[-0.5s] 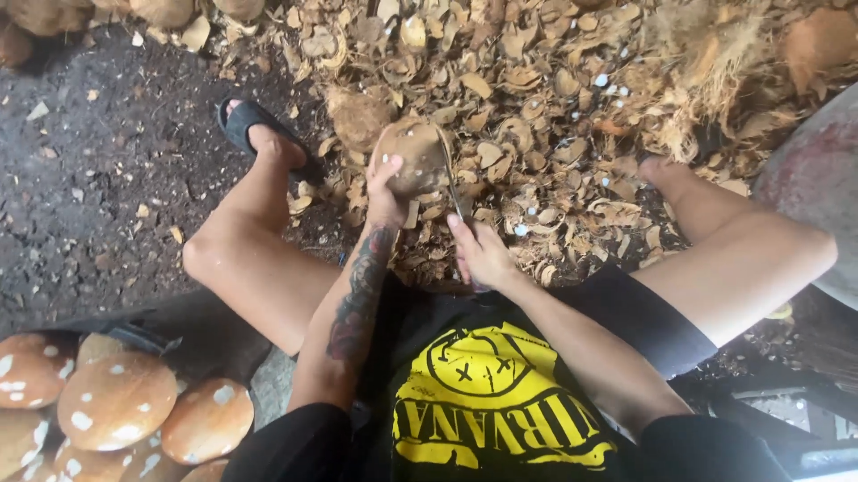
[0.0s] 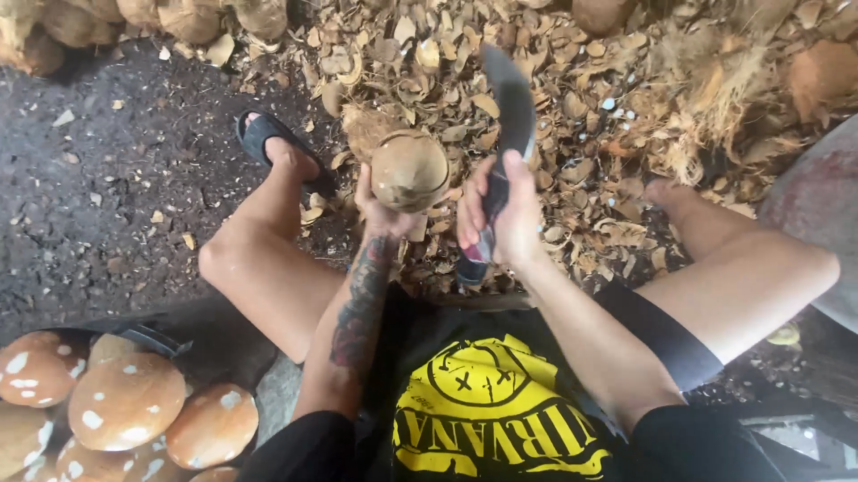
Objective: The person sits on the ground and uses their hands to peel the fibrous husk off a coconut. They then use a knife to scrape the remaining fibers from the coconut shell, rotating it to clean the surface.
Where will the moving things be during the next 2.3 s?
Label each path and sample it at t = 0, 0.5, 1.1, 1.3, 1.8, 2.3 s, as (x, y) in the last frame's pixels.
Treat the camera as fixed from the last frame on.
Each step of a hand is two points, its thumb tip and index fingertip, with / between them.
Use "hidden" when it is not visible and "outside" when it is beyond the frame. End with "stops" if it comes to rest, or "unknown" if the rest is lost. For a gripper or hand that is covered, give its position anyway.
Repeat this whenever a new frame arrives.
round tan coconut: (409, 170) (410, 166) (418, 179) (410, 182) (420, 161) (436, 189)
large curved knife: (507, 154) (487, 247) (467, 229) (480, 214) (563, 235) (487, 233)
left hand: (374, 145)/(411, 134) (370, 156)/(403, 145) (385, 160)/(411, 149) (373, 159)/(412, 146) (366, 164)/(404, 142) (417, 166)/(427, 144)
right hand: (520, 149)/(488, 191) (488, 224)/(484, 260) (460, 237)/(463, 257) (481, 226)/(483, 272) (539, 329)/(515, 302) (490, 236)/(495, 278)

